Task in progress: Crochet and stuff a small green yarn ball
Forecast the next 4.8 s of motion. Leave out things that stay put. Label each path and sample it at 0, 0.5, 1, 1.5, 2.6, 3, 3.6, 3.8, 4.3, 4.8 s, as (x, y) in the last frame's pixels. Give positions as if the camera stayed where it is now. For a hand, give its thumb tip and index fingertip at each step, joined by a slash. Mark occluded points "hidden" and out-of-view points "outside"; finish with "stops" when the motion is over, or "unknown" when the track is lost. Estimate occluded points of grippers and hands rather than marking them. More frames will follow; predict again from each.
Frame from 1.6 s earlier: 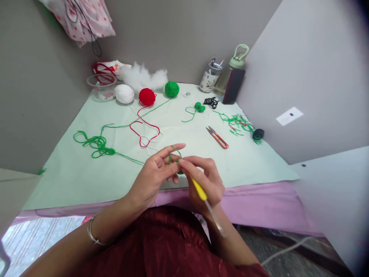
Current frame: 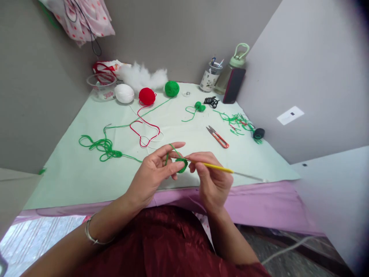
yellow-handled crochet hook: (217, 167) (215, 165) (219, 155) (224, 168) (223, 162) (217, 157) (220, 161) (218, 173) (221, 164) (216, 180)
small green crochet piece: (182, 165) (183, 169) (182, 168) (179, 166) (175, 161) (182, 166) (178, 165) (175, 162) (178, 163) (178, 165)
left hand: (187, 162)/(186, 144) (186, 164)/(188, 151) (184, 165)/(187, 150) (181, 164)/(183, 151) (180, 158)/(184, 147) (182, 164)/(185, 150) (179, 163)/(182, 149) (178, 163)/(182, 152) (181, 163)/(181, 147) (180, 160)/(184, 149)
right hand: (193, 164)/(186, 158) (199, 162)/(191, 160) (209, 156)/(199, 158) (205, 165)/(194, 161) (206, 159)/(196, 157) (205, 156)/(196, 157) (205, 159)/(193, 159) (196, 168)/(187, 164) (202, 161)/(193, 160) (194, 168)/(186, 163)

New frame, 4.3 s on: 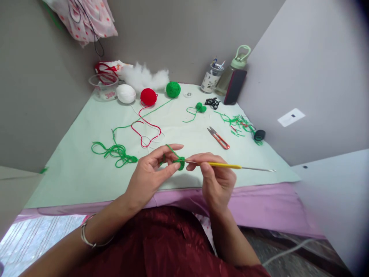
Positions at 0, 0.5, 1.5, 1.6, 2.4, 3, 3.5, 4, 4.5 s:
yellow-handled crochet hook: (223, 165) (217, 181) (217, 156) (216, 164) (222, 162) (218, 155) (196, 201) (216, 169) (213, 164)
small green crochet piece: (179, 163) (179, 165) (180, 171) (181, 169) (178, 166) (181, 168) (180, 169) (184, 168) (184, 169)
left hand: (182, 163)/(183, 148) (181, 161)/(185, 149) (185, 168)/(189, 149) (187, 168)/(188, 147) (183, 160)/(184, 146) (184, 168)/(186, 153) (184, 166)/(181, 142) stops
right hand: (203, 162)/(194, 161) (195, 169)/(187, 164) (209, 155)/(202, 158) (199, 160)/(192, 160) (205, 158)/(196, 159) (207, 154)/(197, 159) (184, 174)/(177, 169) (190, 164)/(182, 160) (195, 159)/(188, 160)

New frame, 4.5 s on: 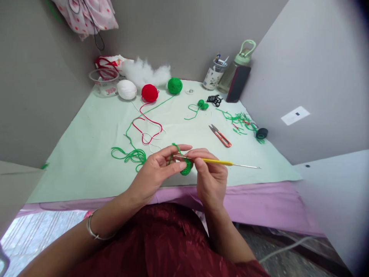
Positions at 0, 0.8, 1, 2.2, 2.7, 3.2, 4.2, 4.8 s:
yellow-handled crochet hook: (217, 162) (230, 164) (228, 176) (228, 196) (234, 179) (231, 188) (227, 165) (218, 156)
small green crochet piece: (186, 166) (183, 166) (182, 162) (183, 164) (184, 166) (184, 166) (183, 170) (179, 169)
left hand: (188, 162)/(191, 148) (183, 166)/(188, 148) (181, 165)/(187, 149) (180, 165)/(185, 160) (184, 167)/(187, 150) (184, 164)/(187, 152) (188, 167)/(191, 148) (182, 166)/(191, 148)
right hand: (198, 156)/(191, 158) (205, 162)/(196, 164) (199, 168)/(191, 166) (197, 176)/(189, 175) (205, 171)/(196, 170) (199, 174)/(190, 171) (207, 163)/(199, 165) (209, 155)/(202, 161)

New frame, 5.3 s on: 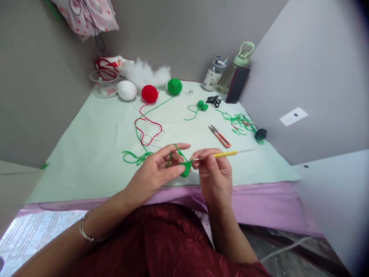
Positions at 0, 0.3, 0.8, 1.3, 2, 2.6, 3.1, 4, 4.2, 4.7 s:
yellow-handled crochet hook: (221, 155) (226, 158) (220, 193) (209, 184) (218, 158) (223, 155) (212, 188) (223, 162) (220, 163) (213, 152)
small green crochet piece: (186, 168) (181, 166) (180, 166) (182, 167) (184, 166) (181, 168) (180, 168) (180, 165) (181, 165) (175, 167)
left hand: (187, 166)/(189, 147) (184, 165)/(187, 146) (184, 160)/(187, 148) (189, 164)/(187, 143) (185, 163)/(190, 151) (182, 165)/(187, 151) (183, 161)/(186, 149) (184, 159)/(187, 146) (187, 162)/(189, 147) (180, 164)/(191, 152)
right hand: (209, 154)/(202, 158) (208, 158)/(200, 161) (194, 174)/(189, 167) (188, 167)/(183, 160) (201, 156)/(194, 157) (209, 157)/(199, 160) (193, 170)/(186, 165) (205, 158)/(198, 158) (198, 159)/(190, 158) (204, 151)/(197, 156)

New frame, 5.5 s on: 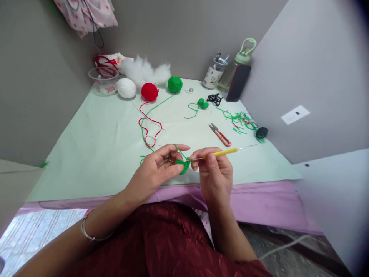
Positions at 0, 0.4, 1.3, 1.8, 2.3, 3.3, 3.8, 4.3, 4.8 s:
yellow-handled crochet hook: (221, 153) (206, 197) (226, 159) (221, 153) (209, 196) (222, 163) (216, 151) (219, 156) (225, 171)
small green crochet piece: (183, 166) (181, 166) (177, 160) (184, 166) (179, 161) (186, 167) (178, 170) (186, 167) (178, 165)
left hand: (185, 165)/(188, 149) (186, 162)/(184, 141) (182, 156)/(187, 146) (184, 165)/(188, 148) (182, 163)/(183, 144) (188, 164)/(188, 143) (181, 163)/(193, 152) (190, 168)/(188, 142) (184, 167)/(185, 142)
right hand: (209, 152)/(199, 157) (187, 171)/(179, 167) (207, 156)/(199, 156) (208, 152)/(199, 156) (186, 172)/(180, 167) (199, 159)/(191, 159) (207, 152)/(199, 158) (203, 155)/(195, 157) (202, 167)/(191, 164)

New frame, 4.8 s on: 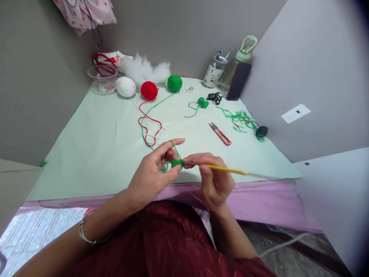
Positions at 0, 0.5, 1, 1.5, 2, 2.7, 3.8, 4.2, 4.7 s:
yellow-handled crochet hook: (225, 169) (223, 159) (228, 161) (220, 152) (221, 150) (194, 196) (219, 151) (223, 160) (226, 165)
small green crochet piece: (178, 164) (180, 165) (176, 160) (182, 165) (184, 168) (184, 162) (175, 169) (186, 166) (178, 165)
left hand: (183, 166)/(184, 141) (182, 160)/(183, 142) (181, 154)/(186, 145) (184, 166)/(188, 144) (188, 169)/(190, 146) (185, 163)/(185, 142) (180, 165)/(193, 153) (189, 166)/(191, 146) (184, 166)/(186, 146)
right hand: (202, 166)/(191, 163) (204, 158)/(195, 158) (204, 157)/(195, 156) (207, 150)/(199, 154) (209, 150)/(199, 156) (183, 170)/(174, 165) (209, 151)/(200, 158) (201, 157)/(194, 158) (204, 162)/(193, 160)

